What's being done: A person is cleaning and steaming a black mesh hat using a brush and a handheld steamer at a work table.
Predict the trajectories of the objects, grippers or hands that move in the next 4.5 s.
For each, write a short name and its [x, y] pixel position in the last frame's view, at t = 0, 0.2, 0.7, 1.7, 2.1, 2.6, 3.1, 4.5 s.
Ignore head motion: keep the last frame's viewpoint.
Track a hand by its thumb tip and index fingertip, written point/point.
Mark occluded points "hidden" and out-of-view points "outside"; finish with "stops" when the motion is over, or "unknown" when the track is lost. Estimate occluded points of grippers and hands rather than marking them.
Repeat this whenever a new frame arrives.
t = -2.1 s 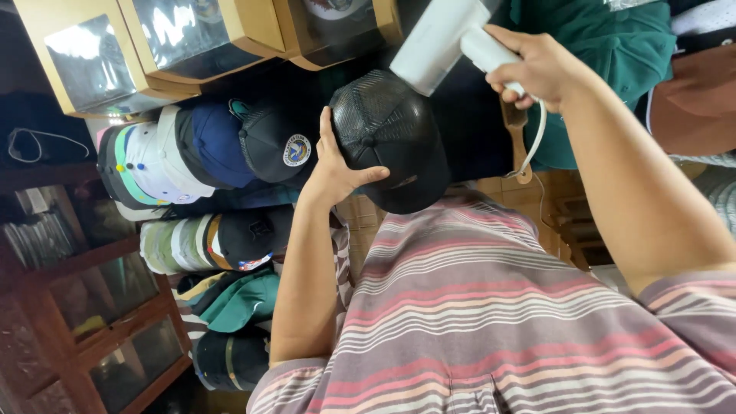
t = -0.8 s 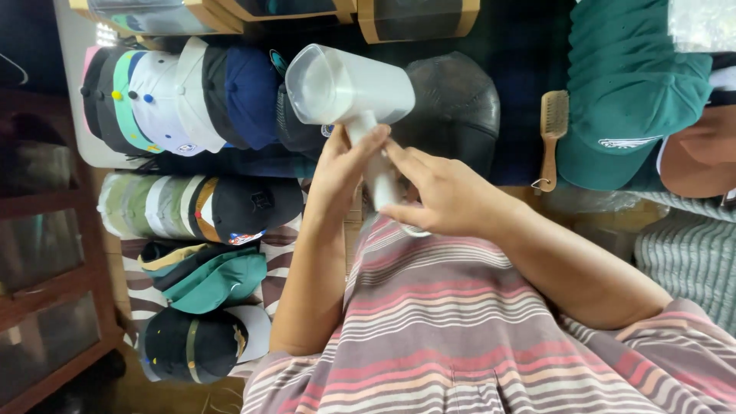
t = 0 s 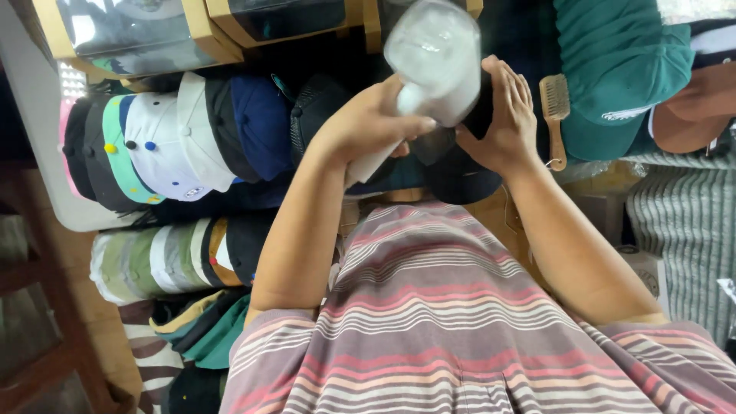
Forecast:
white handheld steamer: [435, 69] [451, 46] [378, 65] [364, 141] [373, 158] [421, 181] [438, 213] [514, 187]
black mesh cap with bronze emblem: [466, 144] [456, 135] [454, 131] [448, 133] [453, 137] [486, 144] [481, 161] [478, 165]
left hand: [428, 122]/[424, 87] [441, 81]/[440, 58] [375, 102]/[374, 101] [372, 176]/[369, 176] [391, 188]/[389, 188] [461, 204]/[449, 209] [469, 220]/[464, 219] [512, 212]/[485, 188]
right hand: [459, 123]/[492, 63] [452, 135]/[488, 64] [452, 130]/[482, 73] [470, 109]/[476, 74] [477, 109]/[480, 81] [465, 97]/[444, 98] [469, 94]/[449, 100] [466, 88]/[452, 85]

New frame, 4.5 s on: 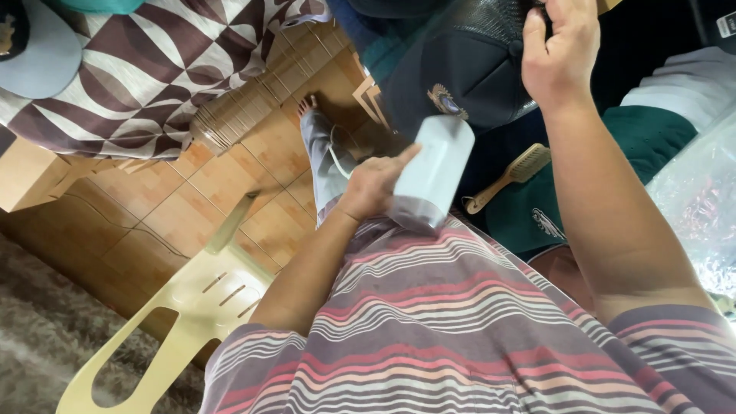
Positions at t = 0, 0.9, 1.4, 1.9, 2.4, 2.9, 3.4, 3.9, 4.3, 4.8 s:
white handheld steamer: [432, 173] [366, 99] [378, 138] [404, 159] [425, 100] [485, 69] [533, 97] [589, 60] [627, 116] [557, 86]
black mesh cap with bronze emblem: [466, 67] [477, 60] [480, 49] [483, 41] [540, 29] [648, 62] outside outside outside outside
left hand: [406, 190]/[418, 145] [376, 150]/[373, 127] [378, 138]/[379, 127] [378, 150]/[388, 133] [413, 133]/[393, 72] [468, 100]/[456, 18] [500, 119]/[535, 44] [550, 95]/[592, 11] [545, 174]/[597, 135] [498, 90]/[516, 25]
right hand: [535, 11]/outside [535, 10]/outside [535, 8]/outside [537, 7]/outside [540, 15]/outside [566, 30]/[561, 2] [554, 96]/[565, 68] [518, 151]/[527, 120] [578, 129]/[574, 116] [544, 101]/[527, 98]

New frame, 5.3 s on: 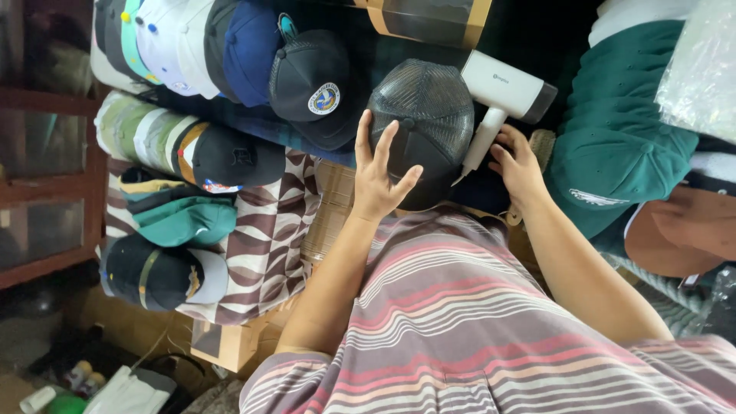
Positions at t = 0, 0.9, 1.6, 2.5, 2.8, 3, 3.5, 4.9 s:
black mesh cap with bronze emblem: [421, 129] [366, 102] [332, 189] [372, 254] [380, 179] [374, 159] [386, 139] [402, 408]
left hand: [422, 168]/[394, 122] [358, 134]/[371, 74] [338, 162]/[333, 152] [350, 183]/[353, 181] [366, 139]/[370, 136] [368, 133]/[370, 131] [372, 127]/[375, 132] [387, 260]/[409, 283]
right hand: [496, 146]/[504, 126] [471, 159]/[503, 123] [489, 203]/[486, 193] [480, 201]/[476, 200] [478, 162]/[475, 158] [472, 158]/[470, 157] [482, 150]/[476, 150] [516, 273]/[502, 269]

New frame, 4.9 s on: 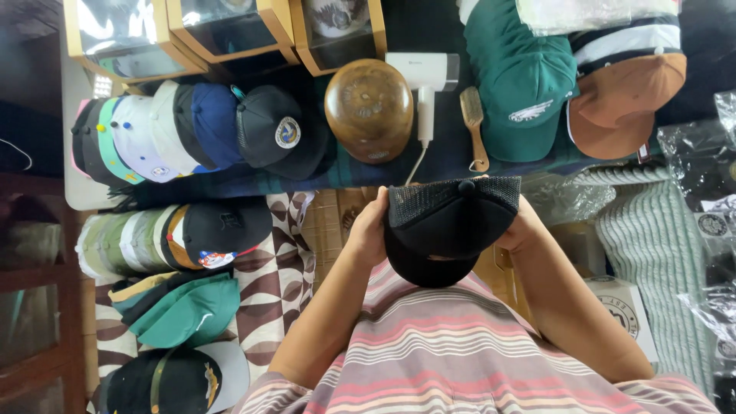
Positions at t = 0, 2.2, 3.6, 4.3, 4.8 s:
black mesh cap with round blue-white patch: [276, 130] [276, 130] [255, 96] [374, 117] [388, 111]
left hand: [387, 185]/[414, 195] outside [225, 111]/[226, 105] [330, 103]/[343, 90] [338, 82]/[336, 72]
right hand: [499, 173]/[486, 176] [351, 64]/[348, 63] [303, 84]/[303, 58] [421, 94]/[422, 82] [443, 125]/[441, 124]

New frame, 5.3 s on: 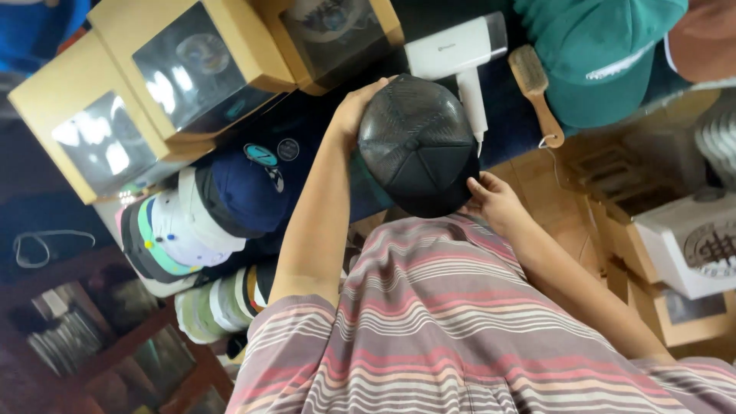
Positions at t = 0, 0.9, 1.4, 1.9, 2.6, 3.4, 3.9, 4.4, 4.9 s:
wooden brush: [534, 87] [518, 79] [532, 156] [472, 75] [499, 174] [403, 82] [341, 126] stops
left hand: [397, 73]/[400, 77] [327, 151]/[330, 139] [436, 139]/[424, 110] [443, 138]/[429, 107] [437, 139]/[428, 106] [379, 176]/[352, 136] outside unknown
right hand: [469, 176]/[466, 177] [519, 134]/[518, 115] [538, 185]/[534, 166] [485, 110]/[478, 85] [515, 202]/[510, 178] [459, 110]/[446, 77] [392, 152]/[385, 116] [395, 144]/[383, 108] [393, 143]/[381, 123]

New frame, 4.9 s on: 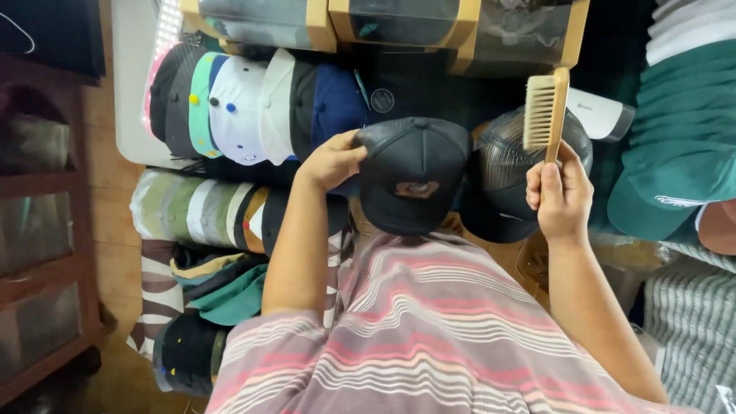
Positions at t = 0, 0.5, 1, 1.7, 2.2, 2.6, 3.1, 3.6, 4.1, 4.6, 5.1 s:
black mesh cap with bronze emblem: [414, 173] [420, 163] [410, 139] [404, 126] stops
wooden brush: [547, 115] [666, 175] [666, 160] [448, 170] [474, 146] [509, 100] [590, 116] [547, 133] [581, 162] [589, 183] [561, 232]
left hand: [370, 150]/[376, 137] [378, 131]/[385, 122] [383, 158]/[365, 132] [480, 209]/[463, 195] [478, 212]/[462, 201] [472, 214]/[459, 203] [437, 187]/[436, 178] [496, 108]/[503, 100] [563, 117]/[563, 108] [554, 151]/[565, 125] [560, 151]/[569, 126]
right hand: [556, 160]/[549, 137] [651, 218]/[664, 190] [680, 208]/[686, 174] [495, 165]/[494, 169] [495, 136]/[492, 126] [553, 98]/[535, 88] [610, 152]/[610, 131] [573, 173]/[572, 174] [575, 217]/[583, 197] [581, 220]/[592, 196] [560, 267]/[567, 241]

